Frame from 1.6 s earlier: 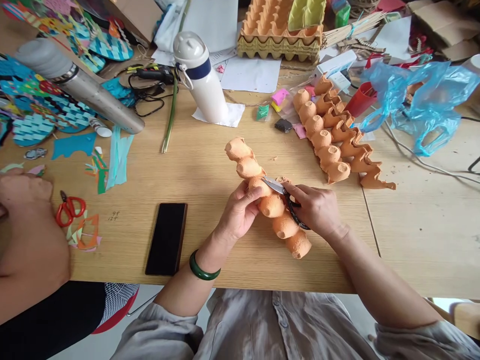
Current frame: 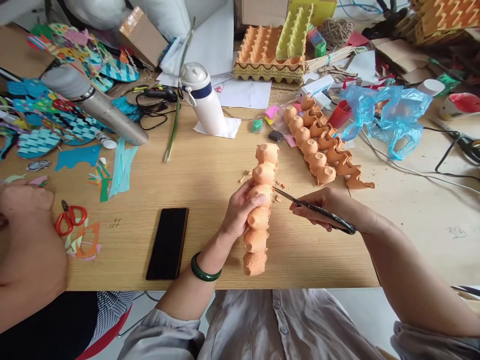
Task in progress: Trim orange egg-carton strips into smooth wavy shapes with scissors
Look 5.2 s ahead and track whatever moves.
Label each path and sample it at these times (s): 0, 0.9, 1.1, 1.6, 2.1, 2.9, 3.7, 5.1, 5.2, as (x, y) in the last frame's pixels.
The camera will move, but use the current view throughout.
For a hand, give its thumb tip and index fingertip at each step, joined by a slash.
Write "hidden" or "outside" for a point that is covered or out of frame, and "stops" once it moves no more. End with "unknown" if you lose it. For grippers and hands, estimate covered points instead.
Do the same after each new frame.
orange egg-carton strip: (260, 207) (262, 208) (262, 209) (255, 212) (254, 211) (264, 217) (251, 215) (263, 203) (264, 203)
black-handled scissors: (309, 209) (311, 212) (309, 212) (305, 213) (299, 202) (326, 217) (316, 211) (310, 213) (310, 214)
left hand: (266, 193)/(268, 180) (268, 195)/(269, 181) (267, 196)/(269, 182) (255, 191)/(265, 194) (254, 187)/(269, 193) (270, 207)/(281, 193) (256, 194)/(282, 202) (267, 197)/(262, 174) (267, 198)/(261, 175)
right hand: (291, 209)/(298, 219) (290, 216)/(304, 225) (289, 216)/(305, 224) (293, 214)/(301, 224) (292, 205)/(293, 195) (310, 228)/(307, 225) (302, 213)/(300, 206) (286, 208)/(292, 223) (286, 208)/(291, 223)

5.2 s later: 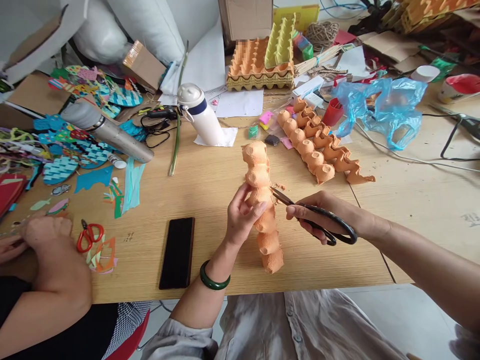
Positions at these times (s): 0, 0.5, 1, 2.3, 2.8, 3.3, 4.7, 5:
orange egg-carton strip: (263, 206) (264, 208) (260, 213) hidden (269, 221) (265, 211) (269, 212) (271, 214)
black-handled scissors: (309, 213) (309, 215) (315, 209) (352, 219) (326, 213) (307, 219) (303, 217) (300, 217)
left hand: (265, 201)/(259, 179) (272, 204)/(256, 184) (257, 193)/(267, 185) unknown
right hand: (284, 209)/(292, 224) (275, 207)/(295, 224) (293, 217)/(304, 215) (317, 220)/(354, 218) (323, 223)/(336, 212) (288, 218)/(300, 226) (276, 214)/(295, 226) (282, 215)/(294, 223)

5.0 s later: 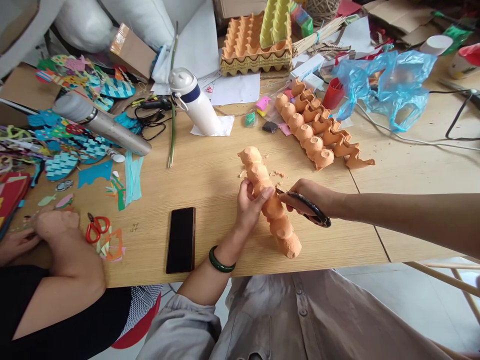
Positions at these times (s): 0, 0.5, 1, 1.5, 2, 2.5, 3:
orange egg-carton strip: (269, 200) (257, 198) (261, 199) (265, 197) (267, 202) (277, 208) (281, 209)
black-handled scissors: (299, 202) (300, 190) (297, 191) (286, 190) (283, 194) (291, 196) (290, 202)
left hand: (272, 186)/(262, 178) (249, 176)/(259, 174) (256, 182)/(261, 174) (270, 193)/(256, 173) (273, 199)/(255, 172) (252, 182)/(253, 170) (260, 187)/(253, 173)
right hand: (281, 201)/(292, 208) (280, 193)/(294, 197) (278, 191)/(285, 190) (281, 191)/(278, 182) (286, 193)/(287, 198) (293, 199)/(292, 195) (294, 201)/(294, 206)

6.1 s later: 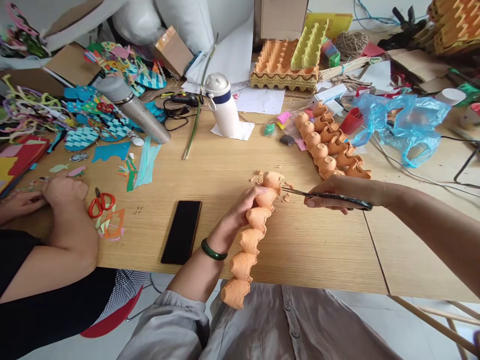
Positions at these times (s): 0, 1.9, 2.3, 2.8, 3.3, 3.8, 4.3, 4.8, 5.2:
orange egg-carton strip: (255, 228) (257, 219) (260, 214) (266, 215) (262, 214) (253, 212) (257, 219) (259, 214) (238, 209)
black-handled scissors: (323, 197) (311, 198) (290, 194) (284, 193) (295, 189) (317, 188) (315, 191) (317, 188) (320, 182)
left hand: (267, 187)/(267, 197) (252, 175)/(253, 186) (253, 176)/(255, 167) (255, 177)/(253, 163) (245, 173)/(254, 169) (247, 173)/(256, 169) (265, 168)/(270, 174) (260, 155)/(270, 168) (231, 152)/(247, 153)
right hand: (304, 204)/(329, 206) (290, 192)/(301, 205) (275, 167)/(274, 198) (265, 165)/(276, 196) (286, 171)/(278, 192) (320, 177)/(303, 186) (313, 177)/(303, 187) (314, 179)/(302, 181) (316, 176)/(306, 177)

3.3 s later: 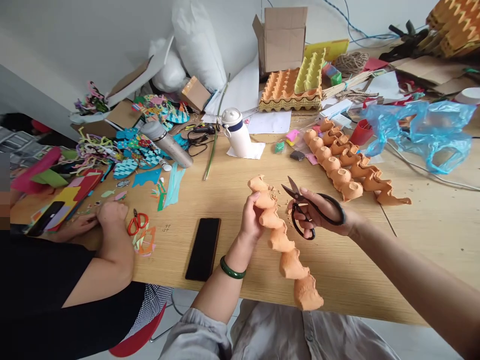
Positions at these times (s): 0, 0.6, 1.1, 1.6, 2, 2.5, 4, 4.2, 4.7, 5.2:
orange egg-carton strip: (277, 230) (269, 228) (273, 236) (275, 230) (253, 226) (244, 232) (274, 223) (287, 215) (293, 226) (306, 237)
black-handled scissors: (307, 204) (331, 203) (329, 205) (330, 202) (333, 196) (331, 209) (331, 185) (321, 183) (295, 192) (294, 201)
left hand: (258, 191)/(267, 186) (260, 190)/(268, 186) (277, 185)/(282, 190) (271, 174)/(282, 185) (245, 172)/(259, 172) (236, 180)/(247, 176) (261, 171)/(266, 176) (271, 170)/(274, 174) (272, 184)/(276, 179) (281, 188)/(280, 184)
right hand: (297, 188)/(291, 208) (333, 191)/(316, 201) (325, 192)/(316, 202) (327, 193)/(315, 196) (329, 190)/(318, 192) (319, 200)/(313, 201) (311, 184)/(318, 184) (305, 186)/(315, 174) (297, 200)/(295, 182) (293, 207)/(291, 192)

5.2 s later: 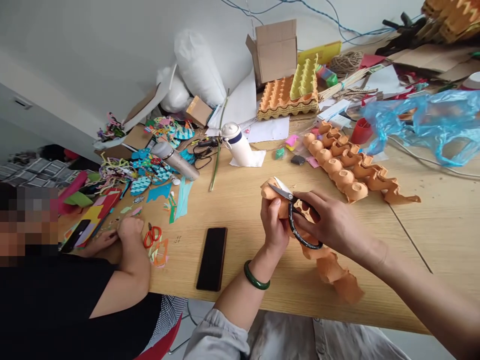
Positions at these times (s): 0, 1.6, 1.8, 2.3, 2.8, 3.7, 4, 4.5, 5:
orange egg-carton strip: (309, 243) (293, 241) (295, 242) (301, 244) (300, 246) (299, 247) (297, 246) (291, 233) (299, 217)
black-handled scissors: (294, 207) (332, 203) (331, 200) (342, 201) (343, 204) (346, 206) (348, 204) (387, 197) (384, 225)
left hand: (280, 196)/(280, 191) (283, 192)/(285, 187) (289, 193)/(291, 185) (298, 193)/(297, 184) (298, 197)/(297, 187) (296, 198)/(297, 190) (297, 197)/(298, 185) (317, 187)/(321, 180) (338, 194)/(323, 166)
right hand: (294, 213)/(291, 198) (321, 187)/(308, 206) (321, 180)/(306, 200) (326, 175)/(320, 202) (333, 176)/(323, 207) (329, 175)/(323, 206) (326, 175)/(321, 205) (368, 178)/(360, 199) (359, 242)/(367, 222)

